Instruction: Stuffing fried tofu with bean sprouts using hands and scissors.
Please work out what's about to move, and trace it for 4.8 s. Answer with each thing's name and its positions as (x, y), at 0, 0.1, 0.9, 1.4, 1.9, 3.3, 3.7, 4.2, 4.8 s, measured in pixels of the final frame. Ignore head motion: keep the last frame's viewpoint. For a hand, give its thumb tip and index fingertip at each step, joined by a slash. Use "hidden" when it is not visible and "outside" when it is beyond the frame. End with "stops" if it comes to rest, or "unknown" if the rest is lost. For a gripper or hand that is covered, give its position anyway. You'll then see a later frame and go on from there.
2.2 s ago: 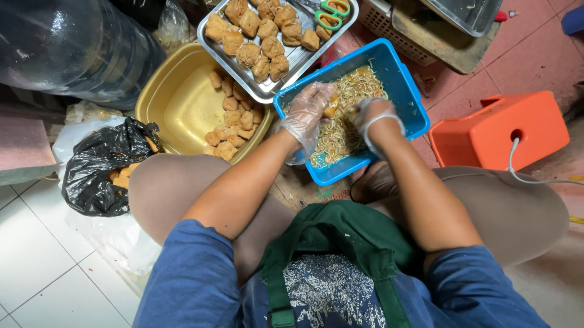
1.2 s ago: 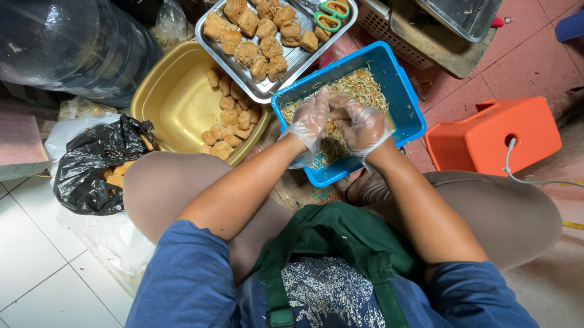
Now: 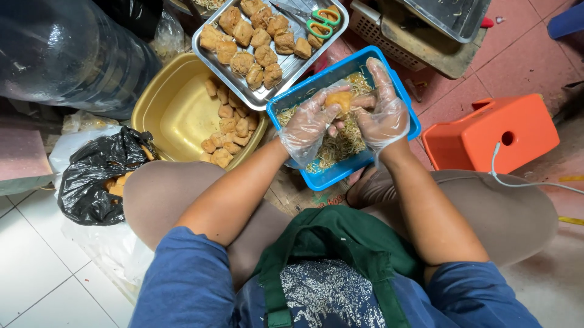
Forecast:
green and orange scissors: (315, 20) (315, 20) (315, 20) (315, 20) (315, 20) (315, 20) (304, 22) (292, 21) (335, 44)
fried tofu cube: (339, 101) (340, 100) (331, 101) (331, 111) (337, 125) (279, 64) stops
fried tofu cube: (303, 48) (303, 48) (303, 48) (303, 48) (303, 48) hidden hidden (247, 94) (246, 68)
left hand: (340, 104)/(344, 84) (341, 101)/(344, 79) (331, 98)/(339, 92) (323, 90)/(333, 98) (338, 107)/(343, 109) (259, 93)/(262, 87) (238, 87)/(246, 86) (240, 85)/(247, 81) (234, 63)/(237, 52)
right hand: (362, 112)/(378, 61) (358, 108)/(382, 62) (336, 117)/(344, 108) (338, 115)/(344, 105) (350, 133)/(343, 123) (272, 63)/(273, 58) (279, 53)/(280, 43) (278, 16)/(280, 8) (323, 47)/(317, 21)

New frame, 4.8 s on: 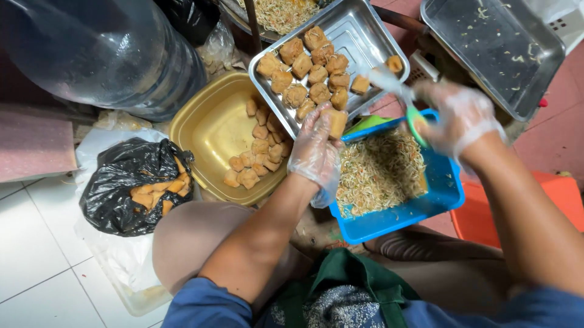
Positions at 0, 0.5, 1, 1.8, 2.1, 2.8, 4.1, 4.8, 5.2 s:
green and orange scissors: (408, 99) (417, 163) (436, 120) (379, 78) stops
fried tofu cube: (335, 123) (356, 129) (334, 130) (393, 161) (410, 173) (407, 173) (391, 158) (390, 155) (401, 163)
left hand: (327, 117)/(327, 103) (352, 128)/(350, 113) (330, 126)/(329, 108) (388, 139)/(389, 139) (420, 168)/(420, 162) (401, 171)/(403, 161) (384, 149)/(384, 143) (385, 146)/(383, 140) (400, 151)/(394, 144)
right hand: (418, 119)/(418, 92) (435, 200)/(436, 164) (443, 154)/(446, 129) (402, 171)/(398, 163) (416, 182)/(425, 176) (418, 186)/(422, 181) (406, 187)/(401, 175) (411, 189)/(405, 176) (424, 188)/(433, 172)

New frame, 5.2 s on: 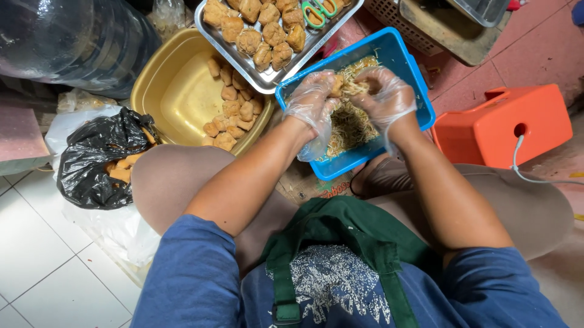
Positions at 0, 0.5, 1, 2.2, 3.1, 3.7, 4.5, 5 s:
fried tofu cube: (335, 86) (341, 90) (348, 93) (343, 99) (342, 93) (349, 89) (348, 91) (346, 95)
left hand: (331, 74)/(327, 69) (344, 84)/(344, 79) (344, 84)/(348, 83) (340, 84)/(346, 78) (337, 82)/(347, 76) (356, 90)/(359, 77) (345, 79)/(357, 73) (348, 88)/(357, 76)
right hand: (351, 101)/(357, 82) (351, 94)/(355, 84) (353, 92)/(353, 88) (354, 96)/(348, 89) (348, 102)/(353, 95) (358, 104)/(364, 95) (362, 105)/(365, 94) (362, 100)/(359, 86)

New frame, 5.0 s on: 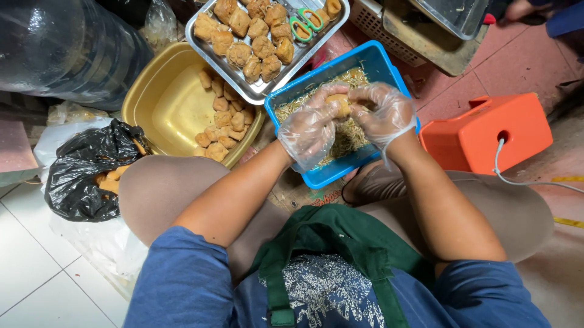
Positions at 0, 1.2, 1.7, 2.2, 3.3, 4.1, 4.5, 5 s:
fried tofu cube: (338, 106) (338, 112) (337, 125) (334, 123) (300, 1) outside stops
left hand: (339, 99)/(347, 88) (338, 105)/(352, 90) (336, 106)/(338, 105) (340, 105)/(341, 107) (275, 82)/(281, 72) (202, 53)/(229, 57) (241, 66)/(243, 62) (237, 65)/(240, 58)
right hand: (353, 110)/(350, 97) (352, 113)/(351, 106) (347, 134)/(343, 120) (340, 138)/(344, 122) (305, 20)/outside outside (315, 15)/(320, 2) (298, 34)/(301, 17)

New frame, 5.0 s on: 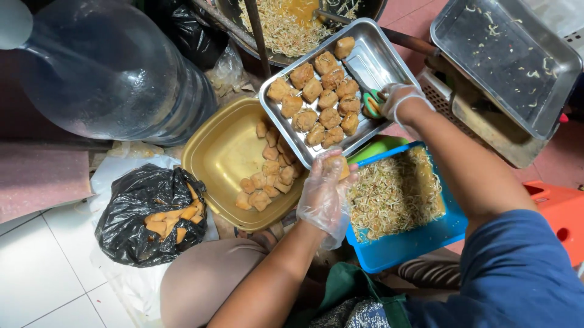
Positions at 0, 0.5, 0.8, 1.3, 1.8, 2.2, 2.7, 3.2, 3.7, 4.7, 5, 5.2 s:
green and orange scissors: (372, 98) (380, 92) (427, 141) (443, 179) (431, 180) (392, 94) (384, 96) stops
fried tofu cube: (337, 168) (330, 152) (329, 143) (353, 158) (352, 159) (336, 158) (372, 175) (411, 189) (403, 194) (391, 180) (403, 179) (407, 184)
left hand: (338, 161)/(338, 150) (320, 151)/(322, 137) (320, 140)/(325, 129) (348, 151)/(354, 142) (348, 152)/(353, 145) (327, 148)/(336, 137) (369, 162)/(376, 152) (424, 192)/(426, 179) (398, 194)/(403, 184) (393, 187)/(395, 170) (403, 183)/(405, 168) (403, 185)/(406, 173)
right hand: (378, 110)/(383, 94) (382, 108)/(383, 94) (439, 169)/(440, 132) (453, 213)/(454, 177) (451, 206)/(450, 175) (405, 116)/(404, 110) (379, 188)/(379, 181) (416, 199)/(423, 188) (401, 206)/(402, 201) (421, 212)/(421, 202) (419, 207)/(427, 194) (422, 203)/(422, 192)

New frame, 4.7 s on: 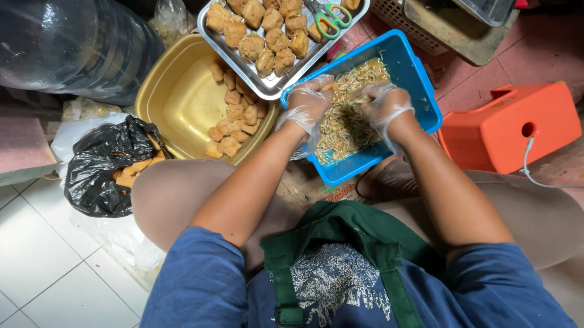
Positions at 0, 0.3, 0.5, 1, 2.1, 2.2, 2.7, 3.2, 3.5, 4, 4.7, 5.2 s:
fried tofu cube: (328, 88) (341, 86) (341, 87) (348, 86) (361, 88) (363, 89) (356, 81) (364, 86) (358, 86) (358, 82) (355, 91) (341, 88)
left hand: (330, 95)/(331, 78) (341, 90)/(342, 75) (341, 92)/(343, 79) (344, 90)/(347, 82) (357, 90)/(363, 79) (361, 92)/(367, 80) (350, 85)/(354, 67) (354, 92)/(360, 74) (351, 84)/(354, 68) (361, 94)/(361, 71) (351, 80)/(357, 74) (337, 66)/(349, 75)
right hand: (359, 112)/(360, 104) (350, 103)/(356, 88) (354, 100)/(352, 87) (350, 94)/(353, 83) (358, 99)/(364, 79) (360, 98)/(366, 84) (369, 92)/(365, 81) (371, 92)/(376, 79) (368, 99)/(373, 55) (371, 88)/(371, 81) (357, 108)/(358, 88) (380, 89)/(380, 69)

